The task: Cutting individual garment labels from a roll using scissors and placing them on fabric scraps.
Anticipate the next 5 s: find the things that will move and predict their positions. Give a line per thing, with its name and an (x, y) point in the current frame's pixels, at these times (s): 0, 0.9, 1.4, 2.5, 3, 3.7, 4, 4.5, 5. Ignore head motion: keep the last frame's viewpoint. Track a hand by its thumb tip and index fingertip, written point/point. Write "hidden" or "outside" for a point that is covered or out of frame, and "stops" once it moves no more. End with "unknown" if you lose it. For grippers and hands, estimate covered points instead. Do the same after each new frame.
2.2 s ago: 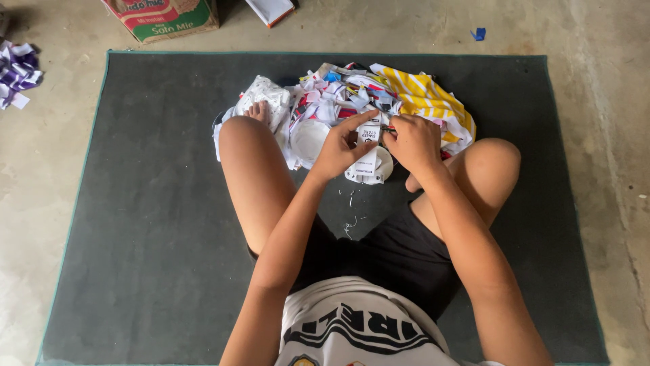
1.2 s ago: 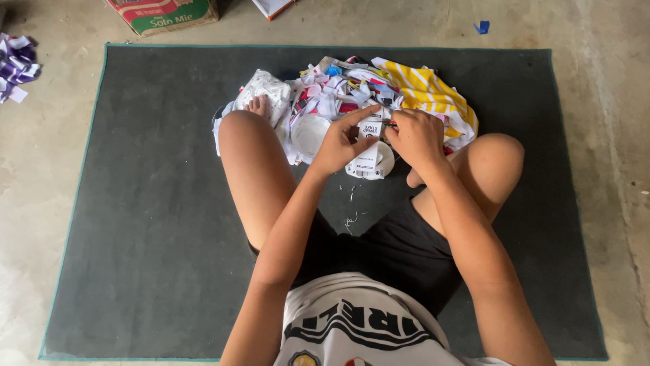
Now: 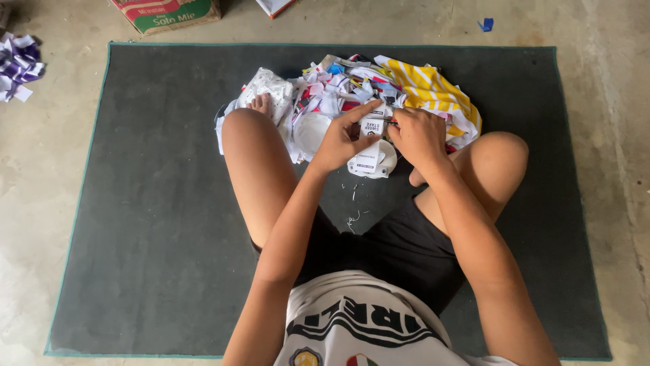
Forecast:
small scissors with red and green handles: (391, 120) (390, 120) (390, 120) (509, 89) (496, 89) (455, 95) (438, 97) (457, 90) (447, 92)
white printed label strip: (372, 130) (373, 129) (373, 129) (423, 110) (426, 110) (404, 116) (393, 130) (402, 133) (395, 141)
cut white garment label: hidden hidden hidden (365, 160) (330, 127) hidden hidden hidden hidden
left hand: (380, 139)/(380, 103) (382, 141)/(383, 104) (380, 140)/(381, 102) (374, 149)/(376, 127) (335, 131)/(331, 122) (387, 129)/(379, 95) (390, 146)/(383, 101) (391, 155)/(391, 106) (390, 161)/(405, 133)
right hand: (390, 125)/(402, 128) (390, 125)/(400, 128) (385, 123)/(397, 127) (484, 74)/(473, 69) (466, 78)/(458, 76) (425, 93)/(411, 84) (411, 102)/(400, 91) (427, 90)/(418, 80) (419, 90)/(410, 81)

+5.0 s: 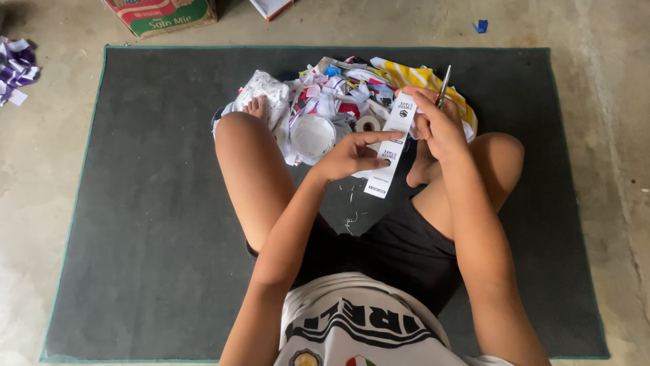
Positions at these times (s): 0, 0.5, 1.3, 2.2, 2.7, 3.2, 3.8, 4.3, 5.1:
small scissors with red and green handles: (443, 94) (415, 99) (402, 116) (404, 96) (399, 85) (400, 93) (394, 97) stops
white printed label strip: (392, 142) (367, 138) (367, 133) (375, 105) (368, 91) (370, 108) stops
left hand: (387, 162)/(402, 134) (369, 129)/(366, 101) (370, 134)/(372, 96) (378, 108)/(389, 63) (371, 91)/(374, 54) (376, 109)/(379, 73) stops
right hand: (415, 92)/(406, 83) (402, 105)/(405, 107) (393, 119)/(416, 129) (407, 99)/(417, 102) (399, 86)/(410, 91) (405, 91)/(413, 103) (401, 96)/(407, 105) stops

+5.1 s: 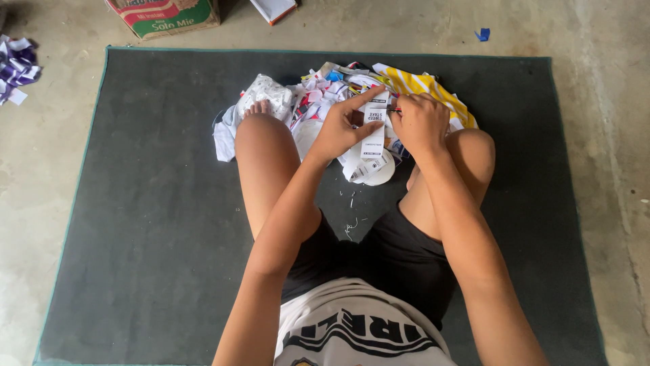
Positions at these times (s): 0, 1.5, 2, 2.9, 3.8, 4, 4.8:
small scissors with red and green handles: (393, 110) (392, 109) (392, 109) (393, 109) (393, 107) (425, 89) (518, 90)
white printed label strip: (375, 122) (373, 122) (373, 122) (374, 120) (375, 106) (372, 96) (430, 113)
cut white garment label: hidden hidden hidden hidden (371, 134) (369, 131) (344, 191)
left hand: (381, 123)/(385, 84) (375, 124)/(376, 86) (374, 122)/(376, 86) (375, 123)/(377, 86) (378, 123)/(379, 81) (377, 120)/(377, 78) (359, 186)/(379, 176)
right hand: (399, 109)/(406, 119) (400, 105)/(406, 114) (401, 106)/(401, 108) (402, 108)/(403, 113) (396, 106)/(406, 112) (402, 93)/(407, 89) (492, 68)/(490, 60)

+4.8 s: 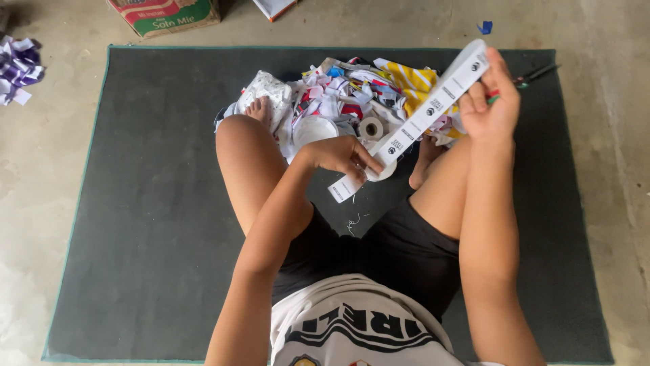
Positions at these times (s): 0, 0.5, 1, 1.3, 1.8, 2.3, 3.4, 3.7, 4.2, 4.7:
small scissors with red and green handles: (521, 82) (520, 86) (512, 89) (509, 88) (470, 92) (456, 90) (410, 105) (414, 107) (412, 109) (405, 115)
white printed label strip: (432, 107) (436, 106) (434, 106) (432, 106) (408, 109) (396, 113) (367, 114) (368, 113) (377, 118) (381, 124)
cut white garment label: (346, 186) (346, 127) (333, 124) (326, 123) hidden hidden hidden hidden hidden hidden
left hand: (361, 181)/(381, 172) (346, 133)/(355, 122) (328, 116)/(331, 117) (326, 124)/(324, 119) (391, 119)/(389, 92) (390, 138)/(380, 83) (372, 112)/(364, 82) (374, 116)/(367, 82) (381, 125)/(375, 83) (386, 130)/(386, 89)
right hand: (494, 61)/(492, 53) (489, 72)/(483, 63) (482, 75)/(474, 69) (477, 77)/(470, 70) (439, 96)/(424, 80) (427, 94)/(416, 69) (405, 111)/(404, 110) (405, 110)/(412, 116) (414, 111)/(428, 120) (406, 112)/(416, 121)

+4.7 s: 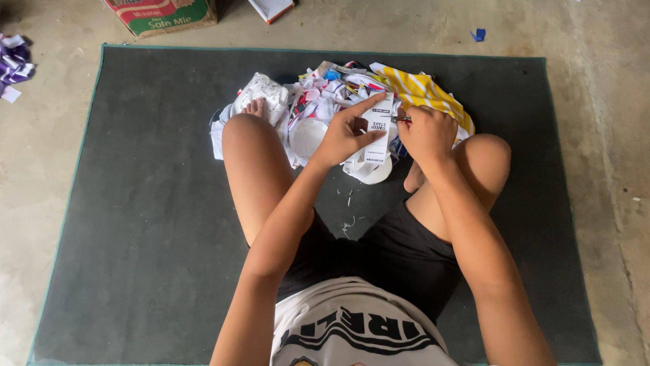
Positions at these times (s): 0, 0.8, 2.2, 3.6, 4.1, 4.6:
small scissors with red and green handles: (402, 119) (400, 119) (399, 118) (397, 120) (397, 120) (429, 101)
white printed label strip: (379, 127) (379, 126) (379, 126) (380, 126) (380, 123) (377, 104)
right hand: (403, 116)/(413, 125) (402, 122)/(409, 123) (403, 120)/(405, 120) (405, 121)/(406, 124) (405, 122)/(405, 120) (409, 100)/(418, 110)

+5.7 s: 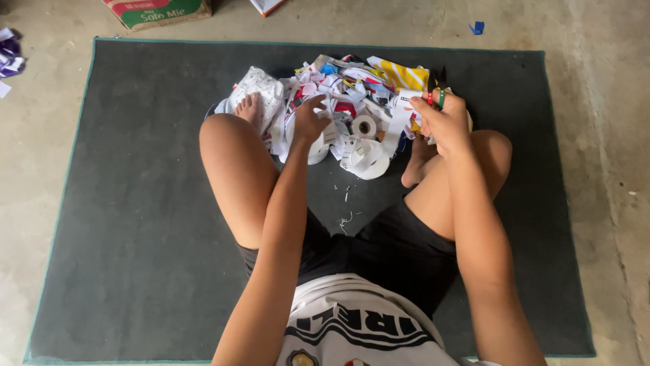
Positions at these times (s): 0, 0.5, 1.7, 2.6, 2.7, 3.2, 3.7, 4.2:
small scissors with red and green handles: (436, 91) (437, 92) (393, 125) (393, 117) (393, 118) (397, 112) (394, 116) (393, 116)
white printed label strip: (400, 114) (404, 112) (362, 109) (365, 120) (366, 120) (366, 121) (371, 126) (372, 125)
left hand: (329, 120)/(326, 96) (319, 116)/(311, 92) (358, 110)/(342, 68) (368, 121)/(366, 87) (369, 122)/(368, 90) (370, 121)/(369, 90) (376, 128)/(376, 95) (377, 130)/(378, 98)
right hand: (414, 99)/(417, 98) (413, 98)/(416, 98) (373, 141)/(384, 135) (381, 120)/(397, 124) (381, 118)/(397, 126) (395, 114)/(408, 121) (390, 115)/(403, 126) (393, 117)/(403, 126)

